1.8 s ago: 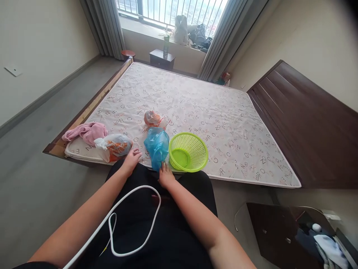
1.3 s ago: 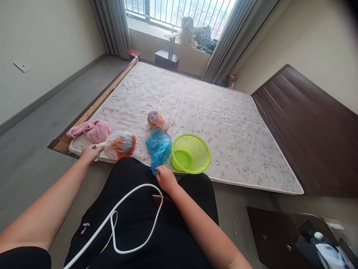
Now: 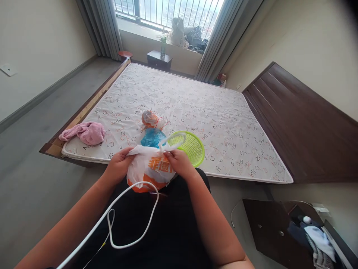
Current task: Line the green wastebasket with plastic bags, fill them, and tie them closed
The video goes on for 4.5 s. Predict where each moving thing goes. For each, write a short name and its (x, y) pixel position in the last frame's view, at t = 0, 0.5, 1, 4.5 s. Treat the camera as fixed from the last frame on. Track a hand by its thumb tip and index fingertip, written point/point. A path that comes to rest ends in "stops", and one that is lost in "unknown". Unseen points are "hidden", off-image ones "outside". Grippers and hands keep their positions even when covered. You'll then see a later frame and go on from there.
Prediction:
blue drawstring trash bag: (153, 139) (153, 139) (153, 139) (156, 149)
white shopping bag with orange print: (150, 168) (135, 184) (151, 165) hidden
left hand: (139, 154)/(142, 152) (127, 160)/(133, 156) (124, 152)/(120, 149) unknown
right hand: (164, 153)/(166, 158) (145, 168)/(142, 158) (175, 153)/(171, 154) (155, 175)/(157, 164)

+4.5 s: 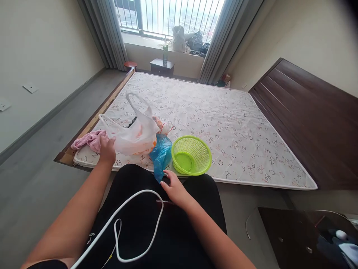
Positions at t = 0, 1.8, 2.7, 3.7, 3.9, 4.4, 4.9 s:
blue drawstring trash bag: (161, 155) (193, 147) (199, 154) (207, 153) (203, 158) (208, 160) (188, 161)
right hand: (161, 183)/(162, 171) (198, 160)/(202, 150) (229, 165)/(229, 164) (235, 167)/(230, 163) (233, 169)/(227, 164) (233, 170)/(226, 165) (216, 166)/(215, 168)

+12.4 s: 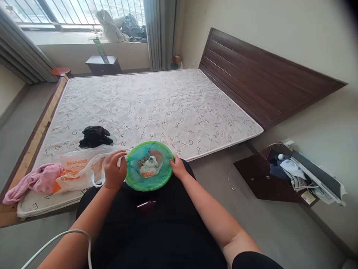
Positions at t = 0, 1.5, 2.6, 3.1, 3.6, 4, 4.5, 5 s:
blue drawstring trash bag: (149, 165) (141, 173) (135, 165) (131, 159) (125, 165) (122, 172) (119, 189) (125, 184)
green plastic wastebasket: (149, 167) (116, 192) (82, 213) stops
left hand: (127, 158)/(129, 152) (161, 187)/(162, 187) (94, 160)/(94, 149) (74, 151)/(77, 141) (29, 143)/(41, 134) (39, 143)/(56, 137) (93, 146)/(115, 169) (127, 173)/(134, 173)
right hand: (170, 160)/(169, 160) (163, 165)/(164, 166) (164, 154)/(168, 148) (159, 130)/(163, 124) (167, 124)/(172, 119) (159, 129)/(164, 120) (119, 163)/(112, 158) (140, 135)/(146, 134)

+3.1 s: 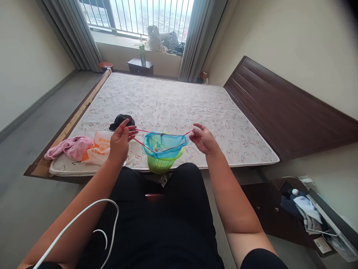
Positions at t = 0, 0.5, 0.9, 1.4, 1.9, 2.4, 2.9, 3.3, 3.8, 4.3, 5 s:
blue drawstring trash bag: (164, 146) (162, 148) (163, 151) (162, 163) (163, 161) (160, 163) (162, 165) (162, 165) (162, 166) (165, 167) (168, 165)
left hand: (128, 126)/(128, 120) (107, 111)/(112, 108) (116, 112)/(123, 112) (157, 124)/(160, 147) (170, 152)/(171, 155) (179, 157)/(178, 156) (174, 147)/(172, 155) (169, 145)/(170, 152) (161, 140)/(163, 144) (171, 150)/(168, 157) (168, 157)/(169, 162)
right hand: (193, 128)/(196, 124) (204, 124)/(206, 122) (203, 125)/(205, 120) (165, 143)/(160, 138) (183, 127)/(186, 128) (170, 147)/(166, 149) (174, 153)/(174, 149) (177, 152)/(176, 149) (165, 162)/(165, 165) (172, 150)/(170, 147) (193, 137)/(189, 144)

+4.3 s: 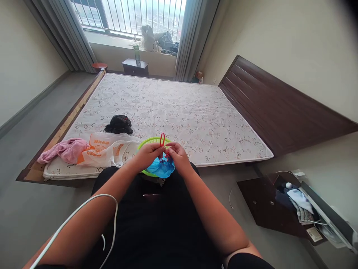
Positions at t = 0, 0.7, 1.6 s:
blue drawstring trash bag: (161, 166) (164, 164) (148, 126)
left hand: (167, 148)/(164, 156) (164, 155)/(165, 161) (138, 158)/(137, 155)
right hand: (168, 148)/(166, 146) (188, 135)/(185, 143) (153, 83)/(151, 81)

